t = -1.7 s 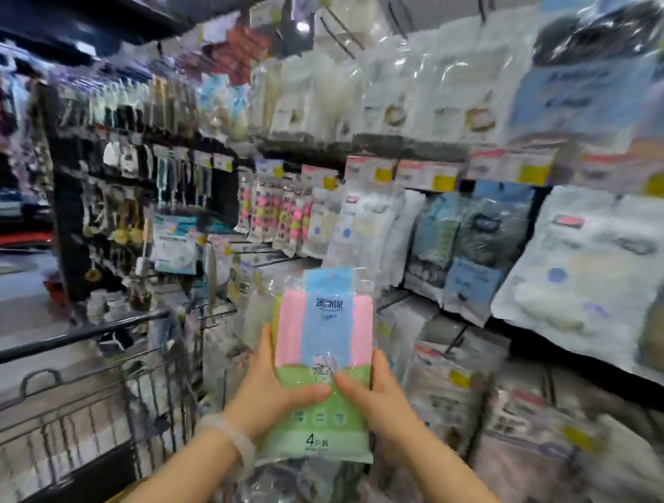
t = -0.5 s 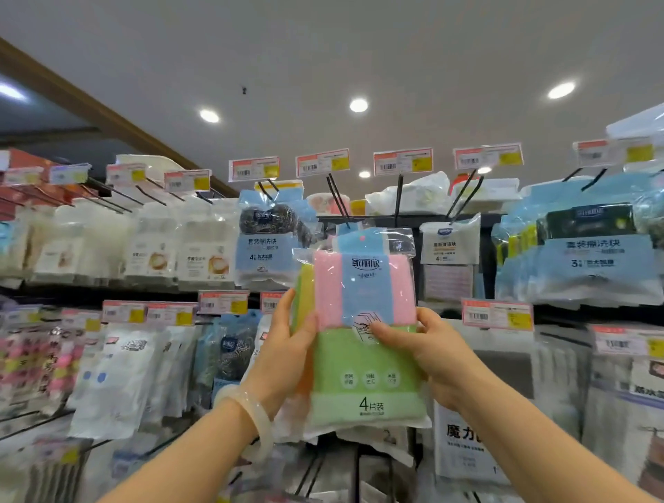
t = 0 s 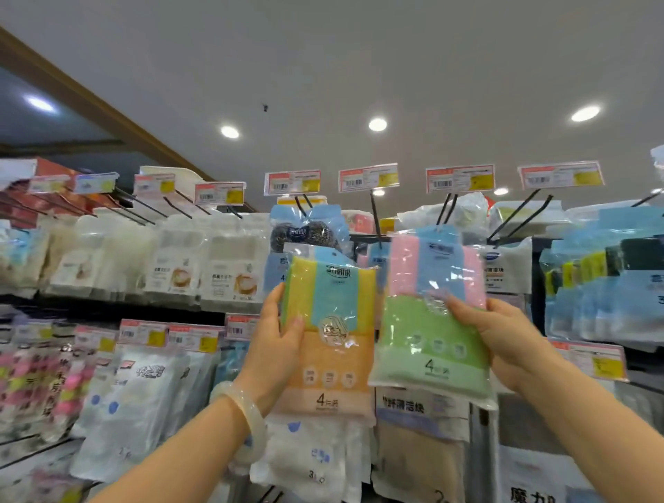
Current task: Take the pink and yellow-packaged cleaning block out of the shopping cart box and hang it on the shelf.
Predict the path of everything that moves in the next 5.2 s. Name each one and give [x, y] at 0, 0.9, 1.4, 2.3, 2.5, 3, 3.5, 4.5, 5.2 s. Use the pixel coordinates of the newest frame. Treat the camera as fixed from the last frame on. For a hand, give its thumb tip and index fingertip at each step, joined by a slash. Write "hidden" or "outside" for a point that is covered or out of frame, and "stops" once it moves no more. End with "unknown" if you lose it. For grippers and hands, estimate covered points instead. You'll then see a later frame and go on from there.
pink and green sponge pack: [434, 311] [375, 272] [372, 260] [371, 260] [373, 257] [369, 252] [357, 270] [353, 313] hidden
yellow and orange sponge pack: [330, 337] [266, 342] [271, 342] [261, 338] [264, 338] [261, 336] [279, 333] [368, 252] [366, 261]
left hand: [301, 312]/[293, 278] [237, 320]/[230, 289] [242, 322]/[237, 292] [230, 318]/[223, 286] [233, 317]/[228, 286] [229, 316]/[225, 286] [248, 313]/[243, 283] [353, 242]/[336, 199] [352, 257]/[337, 211]
right hand: [441, 303]/[443, 300] [380, 263]/[381, 265] [378, 248]/[397, 239] [380, 249]/[402, 232] [383, 244]/[405, 226] [381, 239]/[403, 210] [354, 262]/[368, 252] [382, 232]/[396, 190] [371, 248]/[392, 201]

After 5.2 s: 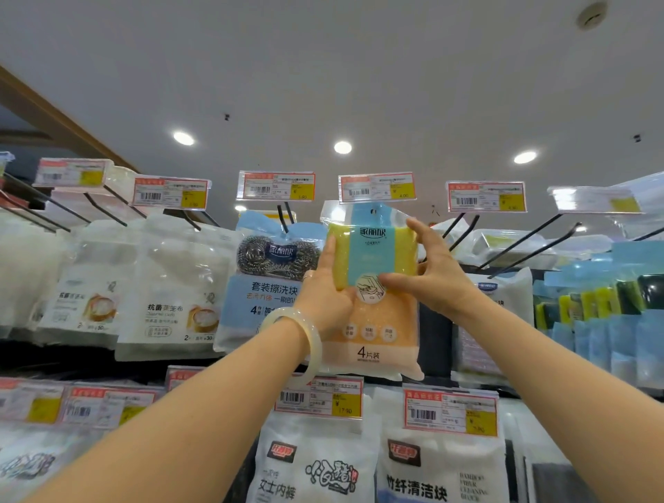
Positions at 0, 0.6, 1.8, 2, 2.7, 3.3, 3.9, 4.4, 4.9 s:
yellow and orange sponge pack: [370, 292] [378, 287] [381, 288] [382, 287] [369, 298] [359, 311] hidden hidden hidden
left hand: [354, 287]/[335, 227] [357, 278]/[337, 222] [361, 280]/[341, 229] [362, 278]/[341, 227] [356, 330]/[352, 282] [338, 333]/[340, 291] unknown
right hand: [378, 277]/[401, 219] [381, 266]/[405, 209] [372, 245]/[390, 205] [373, 243]/[395, 204] [362, 302]/[365, 253] [346, 333]/[347, 284] unknown

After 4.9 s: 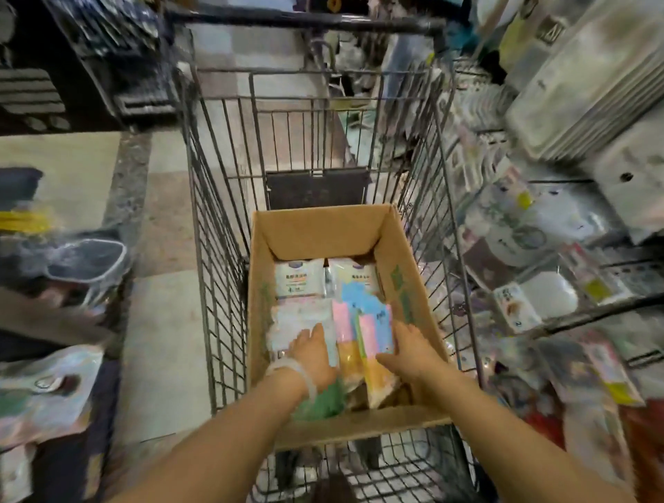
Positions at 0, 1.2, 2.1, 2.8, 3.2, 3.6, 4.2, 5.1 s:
pink and yellow cleaning block pack: [378, 353] [376, 330] [527, 218] hidden hidden hidden hidden hidden
pink and yellow cleaning block pack: [347, 342] [345, 316] [470, 155] hidden hidden hidden hidden hidden
left hand: [343, 364]/[317, 322] [370, 316]/[342, 294] [539, 212]/[500, 116] unknown
right hand: [375, 350]/[384, 316] [383, 310]/[388, 301] [558, 200]/[582, 185] unknown

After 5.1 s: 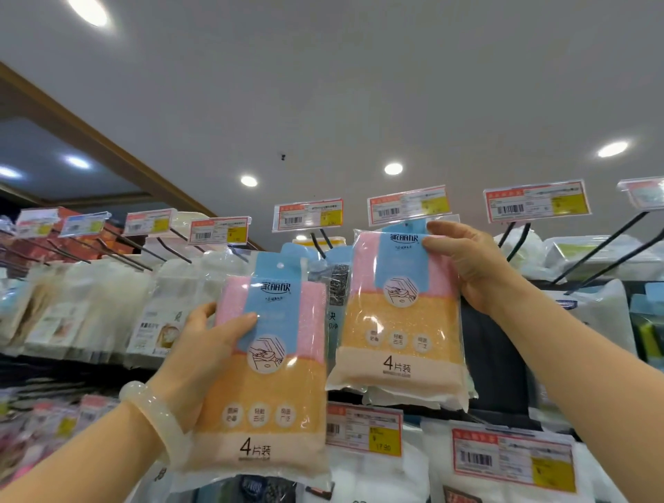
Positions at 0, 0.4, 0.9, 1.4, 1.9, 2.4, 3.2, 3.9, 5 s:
pink and yellow cleaning block pack: [402, 309] [411, 309] [416, 311] [409, 326] [415, 338] [434, 344] hidden hidden hidden
pink and yellow cleaning block pack: [267, 368] [274, 366] [295, 360] [311, 356] [322, 359] [355, 351] [412, 317] [411, 328] hidden
left hand: [256, 316]/[234, 302] [264, 307]/[246, 296] [282, 303]/[264, 285] [297, 301]/[277, 282] [305, 307]/[287, 284] [337, 302]/[318, 284] [395, 293]/[362, 244] [405, 315]/[379, 260] outside
right hand: [418, 239]/[421, 225] [425, 238]/[428, 227] [424, 241]/[426, 228] [405, 271]/[422, 244] [407, 354]/[412, 288] [412, 255]/[407, 264] [425, 253]/[432, 216] [415, 294]/[431, 246] outside

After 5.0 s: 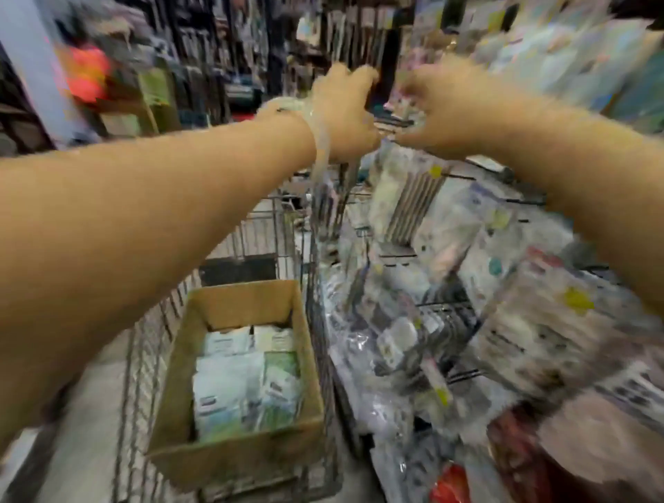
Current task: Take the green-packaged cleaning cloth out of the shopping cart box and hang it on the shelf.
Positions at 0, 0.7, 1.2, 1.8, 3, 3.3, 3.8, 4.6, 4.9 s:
green cleaning cloth pack: [278, 399] [278, 399] [272, 413] [264, 416] [233, 404] [235, 373] [228, 356] [401, 343] outside
green cleaning cloth pack: [220, 407] [220, 407] [219, 417] [221, 419] [204, 410] [201, 388] [195, 365] hidden hidden
left hand: [393, 125]/[378, 71] [219, 375]/[213, 373] [227, 403]/[195, 403] [229, 401]/[194, 407] [234, 391]/[213, 397] [234, 369]/[216, 372] [231, 345]/[219, 352] [388, 329]/[391, 304] outside
right hand: [397, 125]/[415, 96] [249, 368]/[263, 357] [257, 409]/[286, 405] [250, 405]/[269, 410] [234, 411]/[239, 402] [238, 377]/[244, 368] [233, 358]/[242, 358] [419, 336]/[429, 325] unknown

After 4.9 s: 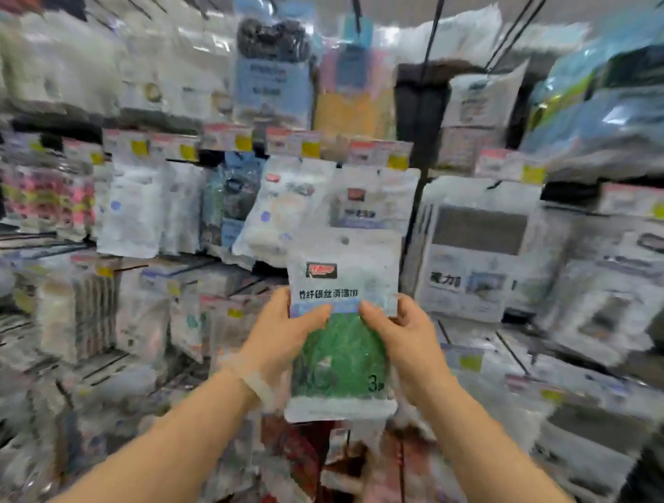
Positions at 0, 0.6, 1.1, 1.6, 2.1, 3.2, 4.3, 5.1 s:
green cleaning cloth pack: [342, 327] [481, 178] [425, 97] [453, 54] [441, 67] hidden hidden hidden
green cleaning cloth pack: hidden [417, 152] [367, 111] [356, 106] [338, 108] [410, 91] [431, 81] [422, 100]
left hand: [326, 310]/[320, 291] [466, 146]/[447, 130] [383, 59]/[387, 20] [340, 57]/[340, 23] [318, 60]/[316, 22] [392, 56]/[394, 15] [411, 48]/outside [408, 119]/[415, 105]
right hand: [357, 307]/[362, 299] [491, 163]/[511, 148] [432, 60]/[448, 23] [460, 18]/outside [447, 35]/[470, 9] [445, 38]/[459, 33] [460, 40]/outside [426, 109]/[424, 91]

